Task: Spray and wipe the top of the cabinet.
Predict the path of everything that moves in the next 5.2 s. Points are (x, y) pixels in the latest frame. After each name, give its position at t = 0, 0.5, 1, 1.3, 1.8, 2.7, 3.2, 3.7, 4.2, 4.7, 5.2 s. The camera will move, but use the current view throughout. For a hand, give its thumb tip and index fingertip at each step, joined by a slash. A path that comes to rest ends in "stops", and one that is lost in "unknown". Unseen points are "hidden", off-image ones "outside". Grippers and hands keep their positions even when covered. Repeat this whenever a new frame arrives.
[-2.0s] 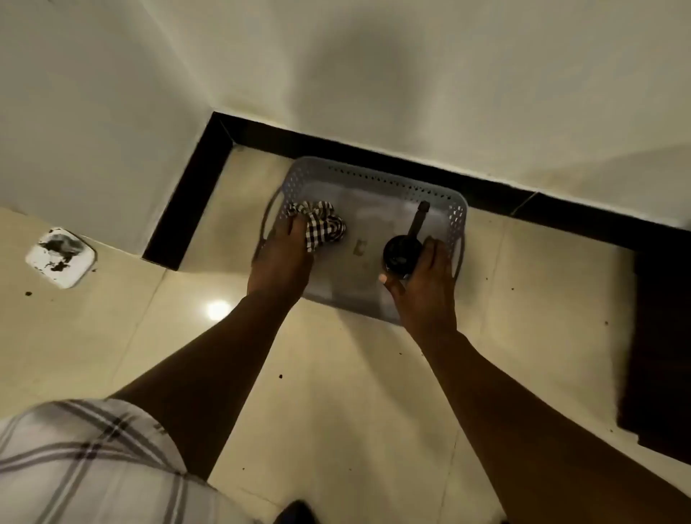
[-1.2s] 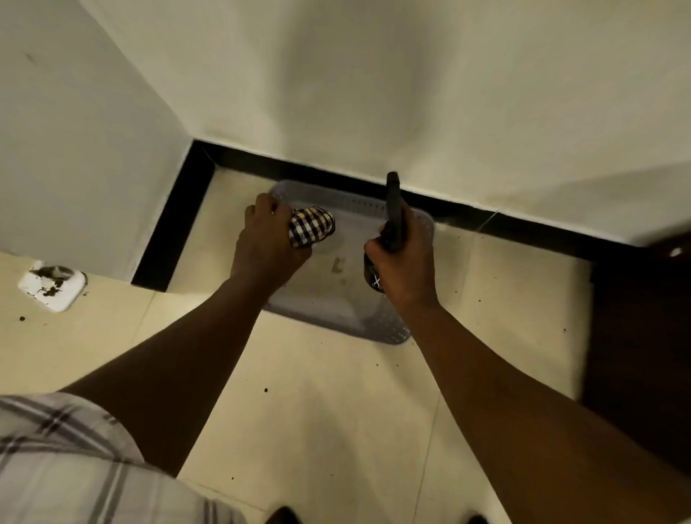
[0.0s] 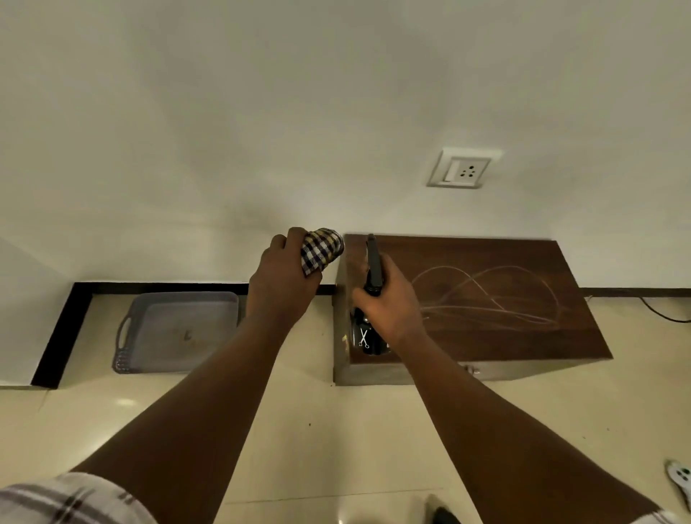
checkered cloth rag: (318, 250) (396, 279) (442, 285) (433, 307) (388, 329) (471, 241) (572, 278) (537, 303) (497, 330) (385, 310) (578, 327)
black spray bottle: (370, 303) (485, 374) (554, 376) (570, 395) (491, 363) (544, 327) (617, 325) (627, 353) (582, 363) (529, 352) (609, 342)
left hand: (317, 268)/(305, 237) (404, 295)/(382, 273) (448, 300)/(431, 279) (439, 323)/(415, 313) (394, 336)/(374, 327) (468, 243)/(460, 240) (567, 280)/(572, 270) (594, 338)/(587, 337) (491, 344)/(494, 319) (381, 322)/(371, 310) (584, 347)/(583, 339)
right hand: (352, 290)/(359, 267) (465, 370)/(468, 350) (539, 358)/(545, 347) (550, 384)/(557, 367) (476, 355)/(476, 338) (534, 319)/(526, 302) (602, 313)/(604, 296) (604, 339)/(620, 319) (564, 354)/(568, 330) (514, 344)/(514, 319) (589, 330)/(604, 308)

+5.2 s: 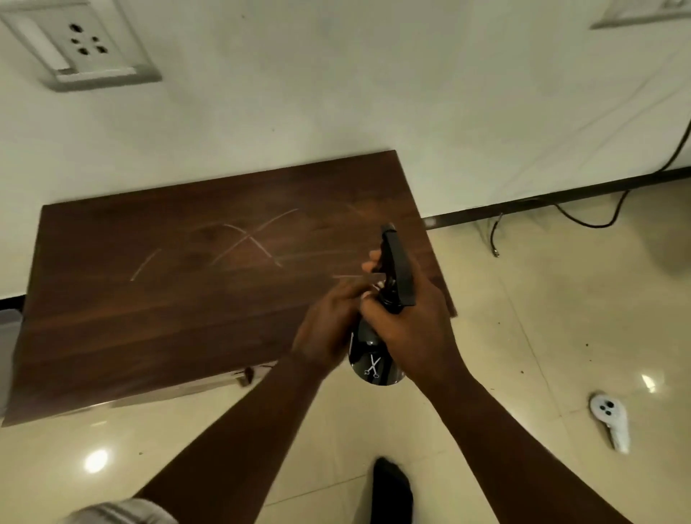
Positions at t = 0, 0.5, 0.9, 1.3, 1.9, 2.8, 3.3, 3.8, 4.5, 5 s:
checkered cloth rag: (378, 285) (185, 236) (239, 242) (294, 248) (347, 215) (44, 299) (86, 312) (299, 268) (175, 227) (237, 345)
black spray bottle: (381, 314) (414, 301) (320, 302) (335, 273) (369, 266) (119, 339) (129, 368) (318, 297) (270, 290) (222, 400)
left hand: (381, 319)/(388, 302) (173, 265)/(171, 252) unknown
right hand: (356, 298)/(367, 256) (392, 289)/(393, 254) (297, 297)/(292, 259) (313, 264)/(314, 223) (348, 258)/(346, 227) (105, 334)/(73, 291) (111, 362)/(81, 321) (295, 291)/(289, 245) (246, 284)/(236, 238) (197, 394)/(188, 338)

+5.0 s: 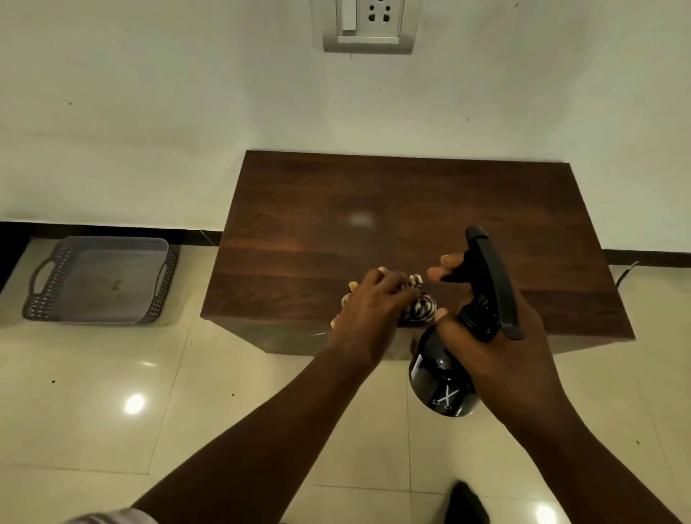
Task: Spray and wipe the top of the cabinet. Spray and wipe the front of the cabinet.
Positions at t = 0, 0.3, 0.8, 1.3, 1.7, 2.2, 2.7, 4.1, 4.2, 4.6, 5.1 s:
checkered cloth rag: (413, 303) (354, 339) (328, 357) (290, 380) (278, 347) (287, 426) (274, 397) (268, 365) (265, 365) (327, 334) (328, 347)
black spray bottle: (465, 330) (434, 430) (383, 484) (344, 457) (325, 413) (339, 475) (321, 462) (335, 439) (334, 430) (341, 423) (351, 410)
left hand: (400, 318)/(418, 290) (346, 362)/(347, 331) (313, 375)/(317, 351) (278, 402)/(276, 373) (267, 366)/(266, 337) (279, 436)/(274, 415) (272, 410)/(264, 388) (273, 371)/(253, 359) (271, 371)/(250, 359) (320, 343)/(320, 332) (318, 358)/(342, 356)
right hand: (435, 319)/(442, 265) (409, 414)/(412, 369) (359, 462)/(366, 454) (323, 454)/(332, 426) (307, 407)/(316, 391) (316, 465)/(326, 452) (301, 457)/(308, 445) (318, 432)/(326, 414) (316, 425)/(325, 400) (325, 417)/(333, 396) (339, 407)/(348, 379)

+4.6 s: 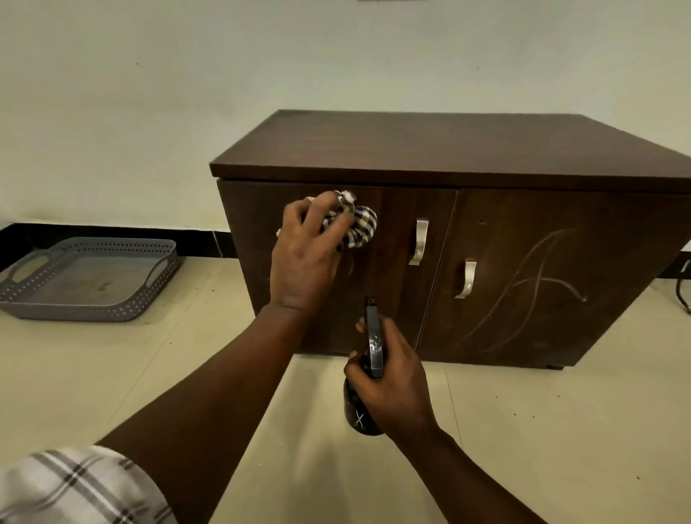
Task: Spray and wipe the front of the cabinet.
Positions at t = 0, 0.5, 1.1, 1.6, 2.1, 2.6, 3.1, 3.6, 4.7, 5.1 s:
checkered cloth rag: (352, 224) (345, 310) (411, 297) (284, 270) (290, 329) (312, 228) (372, 241) (374, 269) (387, 200) (446, 224)
black spray bottle: (368, 370) (382, 369) (431, 358) (403, 375) (386, 375) (369, 330) (373, 334) (407, 328) (447, 432) (441, 413)
left hand: (342, 247)/(345, 211) (332, 330)/(365, 318) (391, 326)/(416, 292) (284, 271)/(258, 261) (265, 323)/(264, 329) (307, 247)/(301, 216) (359, 262)/(369, 234) (365, 292)/(373, 259) (372, 220)/(376, 172) (423, 245)/(442, 211)
right hand: (346, 357)/(358, 327) (364, 357)/(375, 329) (409, 348)/(426, 309) (384, 364)/(395, 326) (367, 365)/(375, 333) (343, 318)/(358, 273) (348, 322)/(363, 277) (381, 316)/(393, 265) (418, 405)/(431, 383) (415, 398)/(425, 367)

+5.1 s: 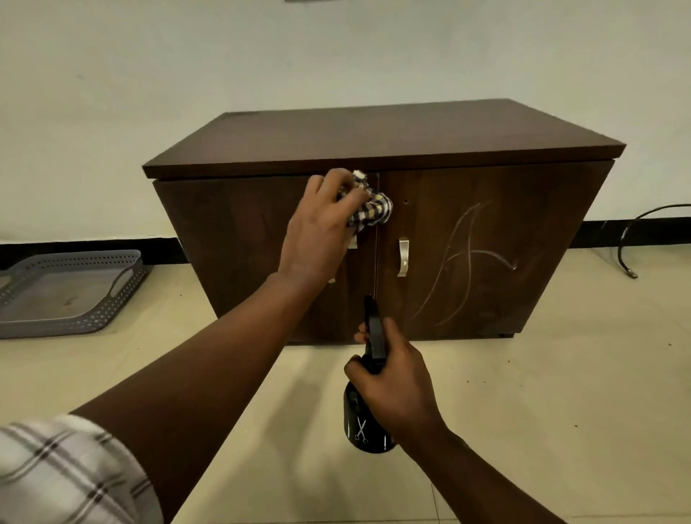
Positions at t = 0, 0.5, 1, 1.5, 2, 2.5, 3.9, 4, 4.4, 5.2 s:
checkered cloth rag: (367, 205) (360, 264) (356, 304) (369, 307) (349, 182) (381, 208) (398, 281) (401, 284) (394, 324) (422, 291)
black spray bottle: (371, 377) (377, 357) (384, 349) (403, 347) (462, 431) (435, 422) (426, 349) (429, 348) (442, 355) (490, 318)
left hand: (350, 227)/(361, 193) (341, 274)/(358, 261) (335, 323)/(371, 311) (346, 328)/(374, 304) (326, 218)/(334, 176) (364, 239)/(370, 199) (386, 294)/(400, 287) (390, 293)/(400, 288) (395, 352)/(413, 336) (425, 352)/(460, 308)
right hand: (348, 366)/(357, 338) (359, 346)/(366, 322) (365, 341)/(370, 313) (382, 337)/(389, 308) (427, 413)/(440, 391) (408, 404)/(419, 382) (409, 336)/(415, 315) (412, 334)/(416, 314) (420, 344)/(427, 319) (460, 301)/(471, 275)

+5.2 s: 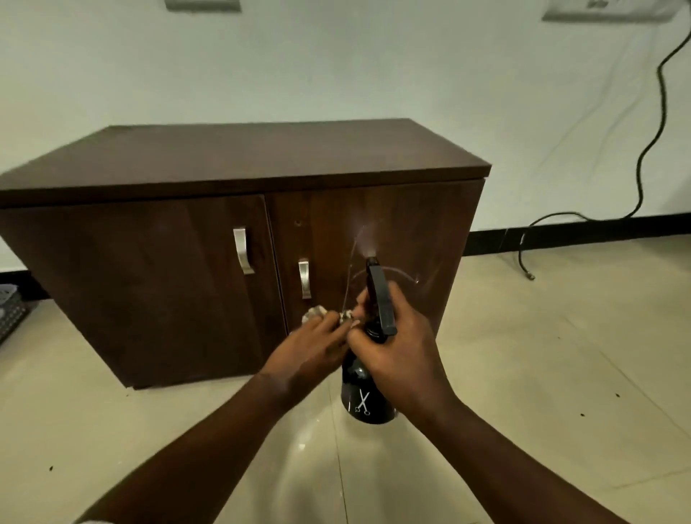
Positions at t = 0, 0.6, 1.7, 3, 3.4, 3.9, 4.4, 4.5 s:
checkered cloth rag: (326, 316) (300, 300) (338, 338) (393, 320) (395, 342) (447, 216) (423, 315) (423, 314)
black spray bottle: (373, 342) (404, 409) (400, 394) (435, 381) (440, 388) (472, 361) (468, 385) (473, 388)
left hand: (333, 377)/(361, 330) (267, 343)/(305, 303) (330, 361)/(348, 354) (364, 332)/(389, 331) (364, 349)/(403, 353) (410, 238)/(458, 212) (386, 318)/(423, 325) (381, 314)/(427, 324)
right hand: (344, 328)/(355, 300) (377, 378)/(391, 371) (381, 384)/(385, 363) (415, 371)/(420, 348) (419, 376)/(427, 355) (453, 348)/(457, 320) (447, 373)/(450, 346) (455, 375)/(456, 348)

